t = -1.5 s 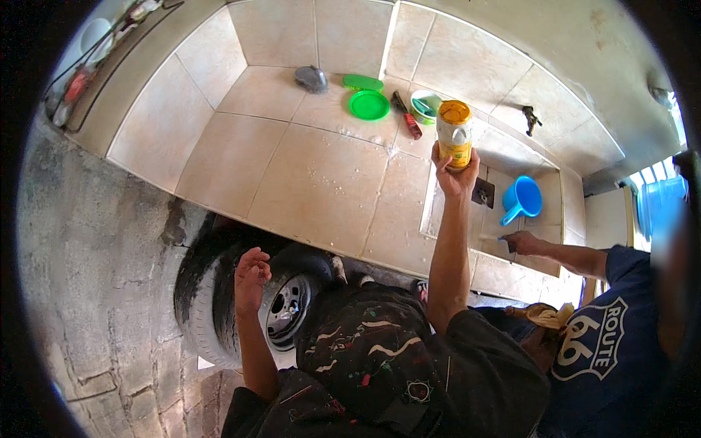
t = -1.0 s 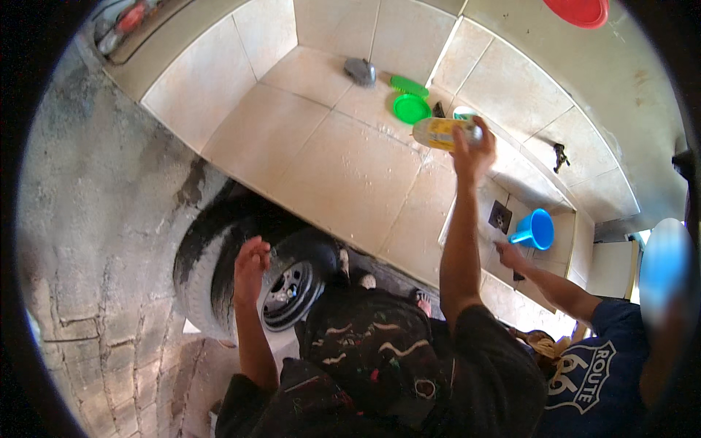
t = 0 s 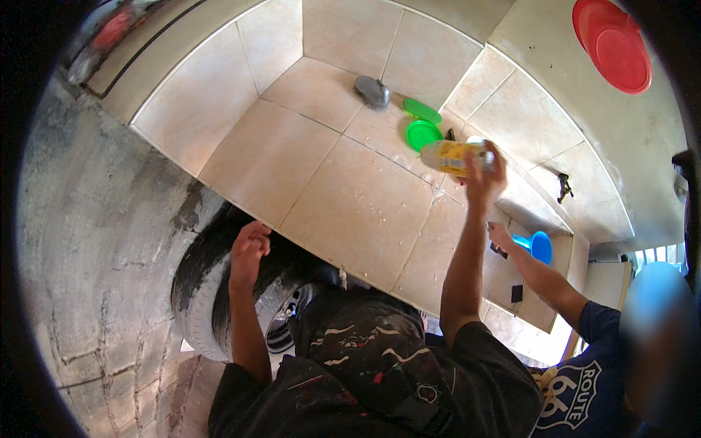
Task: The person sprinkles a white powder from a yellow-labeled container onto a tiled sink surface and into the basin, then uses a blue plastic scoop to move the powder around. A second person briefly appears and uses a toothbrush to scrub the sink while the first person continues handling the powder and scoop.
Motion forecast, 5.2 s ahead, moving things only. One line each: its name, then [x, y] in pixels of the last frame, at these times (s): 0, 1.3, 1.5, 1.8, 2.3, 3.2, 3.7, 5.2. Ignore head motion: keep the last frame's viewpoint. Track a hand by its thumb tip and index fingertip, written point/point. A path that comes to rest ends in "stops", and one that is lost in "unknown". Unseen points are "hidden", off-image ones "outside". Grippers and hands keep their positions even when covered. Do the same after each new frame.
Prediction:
yellow-labeled powder bottle: [453, 158] [389, 176] [384, 176] [385, 174] [394, 163] [385, 190] [417, 205] [382, 191]
left hand: [256, 243]/[260, 224] [400, 189]/[380, 160] [377, 185]/[372, 160] [376, 182]/[375, 161] [404, 179]/[381, 150] [395, 208]/[381, 182] [426, 217]/[422, 186] [395, 198]/[397, 182]
right hand: [473, 155]/[488, 145] [421, 198]/[441, 187] [426, 198]/[437, 182] [431, 188]/[435, 179] [422, 146]/[421, 145] [431, 207]/[432, 190] [416, 240]/[405, 207] [375, 232]/[404, 186]

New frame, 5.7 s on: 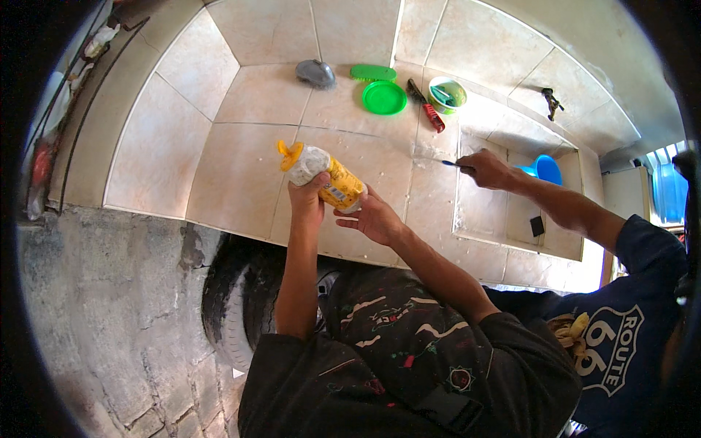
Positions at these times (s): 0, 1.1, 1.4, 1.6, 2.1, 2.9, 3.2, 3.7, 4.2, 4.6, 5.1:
yellow-labeled powder bottle: [325, 177] [312, 115] [295, 140] [299, 145] [324, 164] [352, 140] [309, 111] [224, 98] [217, 90] [255, 90] [271, 92]
left hand: [326, 175]/[316, 159] [243, 247]/[233, 236] [234, 247]/[229, 238] [232, 248]/[227, 240] [237, 242]/[235, 238] [254, 234]/[252, 232] [245, 252]/[242, 247] [249, 312]/[245, 307] [246, 342]/[245, 337] [240, 315]/[241, 312] [236, 290]/[234, 285]
right hand: [361, 193]/[347, 184] [323, 107]/[335, 93] [322, 125]/[329, 108] [323, 132]/[333, 116] [355, 146]/[354, 132] [353, 125]/[355, 111] [323, 98]/[332, 83] [234, 84]/[244, 71] [222, 73]/[233, 62] [276, 76]/[287, 62] [283, 81]/[290, 69]

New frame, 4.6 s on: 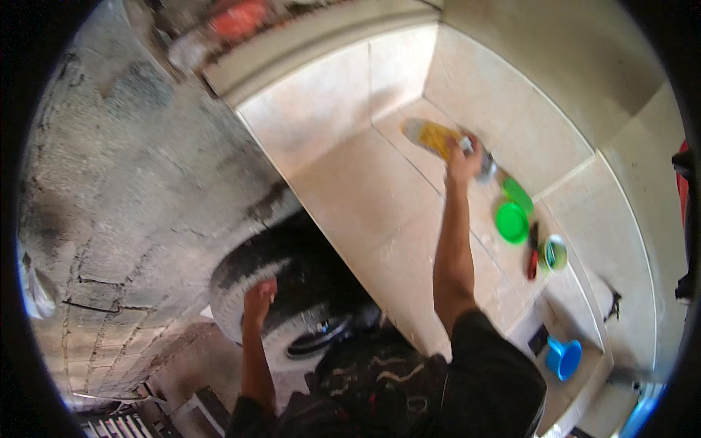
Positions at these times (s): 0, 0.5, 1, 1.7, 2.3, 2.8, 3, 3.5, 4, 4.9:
yellow-labeled powder bottle: [436, 139] [447, 154] [390, 197] [371, 221] [404, 291] [460, 273] [455, 249] [523, 231] [491, 112] [416, 77]
left hand: [268, 292]/[270, 290] [286, 274]/[286, 269] [400, 211]/[397, 191] [343, 229]/[373, 196] [389, 305]/[406, 268] [466, 298]/[463, 254] [461, 269]/[452, 236] [493, 255]/[501, 206] [320, 227]/[310, 211] [278, 270]/[273, 262]
right hand: [460, 144]/[476, 140] [464, 155]/[475, 149] [454, 200]/[421, 196] [511, 262]/[438, 238] [524, 360]/[510, 292] [554, 349]/[546, 300] [533, 323]/[536, 289] [508, 234]/[521, 216] [478, 107]/[497, 101] [401, 70]/[430, 61]

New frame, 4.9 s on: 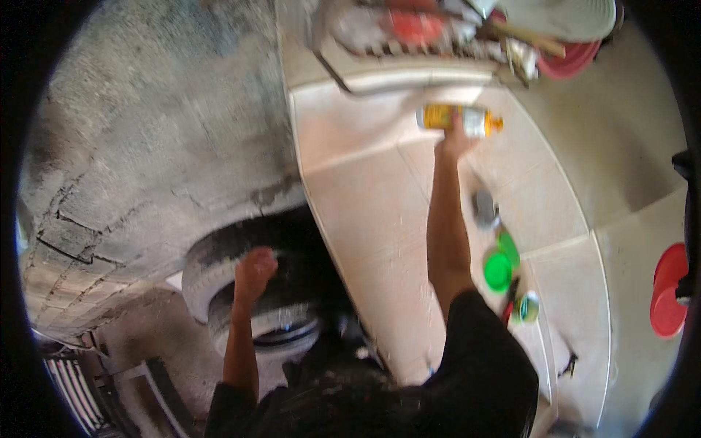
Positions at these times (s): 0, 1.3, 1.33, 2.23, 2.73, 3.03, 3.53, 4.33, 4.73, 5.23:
yellow-labeled powder bottle: [458, 119] [524, 207] [515, 203] [511, 231] [506, 290] [509, 328] [557, 378] [548, 271] [542, 227] [526, 210]
left hand: [273, 264]/[269, 254] [355, 225]/[344, 177] [341, 232]/[331, 188] [293, 270]/[288, 247] [517, 279]/[504, 238] [529, 320]/[516, 298] [419, 314]/[409, 289] [317, 254]/[310, 241] [309, 245]/[303, 232] [316, 242]/[311, 231]
right hand: [448, 109]/[475, 108] [506, 194]/[534, 194] [510, 193]/[536, 195] [502, 219]/[527, 222] [487, 275]/[521, 283] [499, 321]/[532, 325] [566, 373]/[578, 386] [567, 273]/[583, 288] [560, 225]/[578, 242] [545, 211]/[566, 229]

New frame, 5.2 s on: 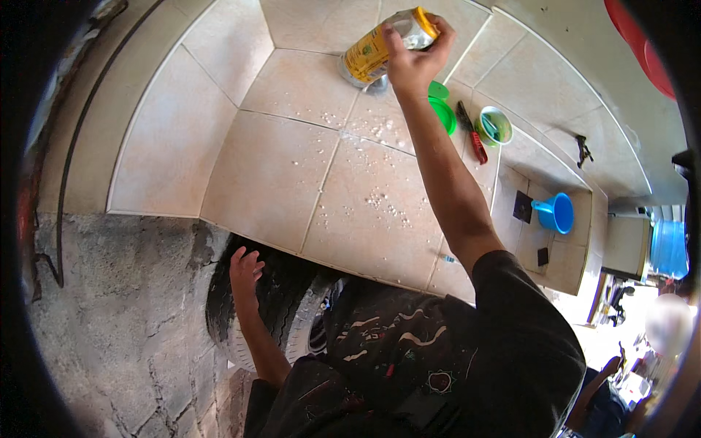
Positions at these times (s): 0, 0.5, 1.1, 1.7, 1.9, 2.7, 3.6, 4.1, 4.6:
yellow-labeled powder bottle: [386, 46] [546, 132] [559, 193] [594, 241] [597, 255] [608, 285] [601, 294] [631, 287] [631, 264]
left hand: [252, 256]/[245, 248] [283, 246]/[277, 234] [344, 234]/[335, 218] [417, 291]/[412, 276] [429, 305]/[424, 293] [471, 278]/[470, 270] [511, 278]/[508, 269] [523, 282]/[521, 274] [513, 281]/[510, 273]
right hand: [408, 28]/[455, 26] [561, 123]/[584, 141] [592, 201]/[606, 213] [607, 246]/[614, 249] [609, 260]/[616, 263] [614, 280]/[620, 293] [605, 291]/[611, 298] [635, 288]/[636, 297] [637, 265]/[637, 274]

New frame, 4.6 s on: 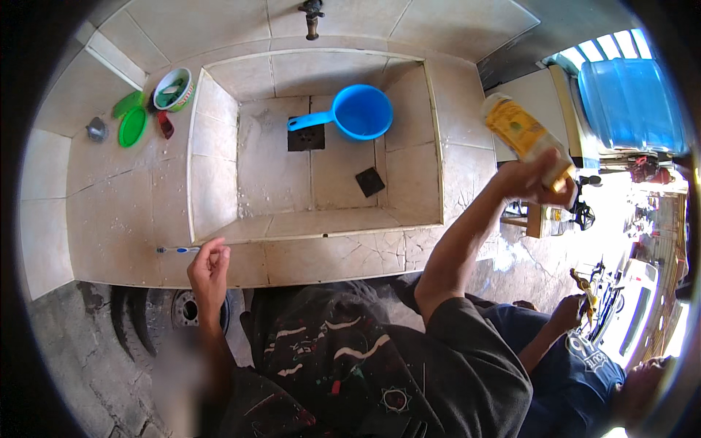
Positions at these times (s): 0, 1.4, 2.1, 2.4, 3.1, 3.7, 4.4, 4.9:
yellow-labeled powder bottle: [527, 138] [496, 52] [441, 48] [509, 58] [486, 44] [475, 36] [468, 24] [494, 31]
blue plastic scoop: [358, 113] [358, 113] [358, 113] [361, 113] [245, 153] [240, 152] [237, 162] [232, 162]
left hand: [226, 250]/[222, 241] [161, 250]/[157, 244] [267, 166]/[268, 149] [320, 139]/[319, 119] [204, 222]/[198, 201] [207, 220]/[197, 204] [214, 234]/[204, 220] [212, 230]/[200, 217]
right hand: [539, 134]/[552, 154] [523, 62]/[528, 80] [474, 54]/[479, 70] [533, 64]/[543, 88] [510, 52]/[526, 74] [498, 39]/[518, 56] [486, 21]/[512, 36] [503, 27]/[522, 43]

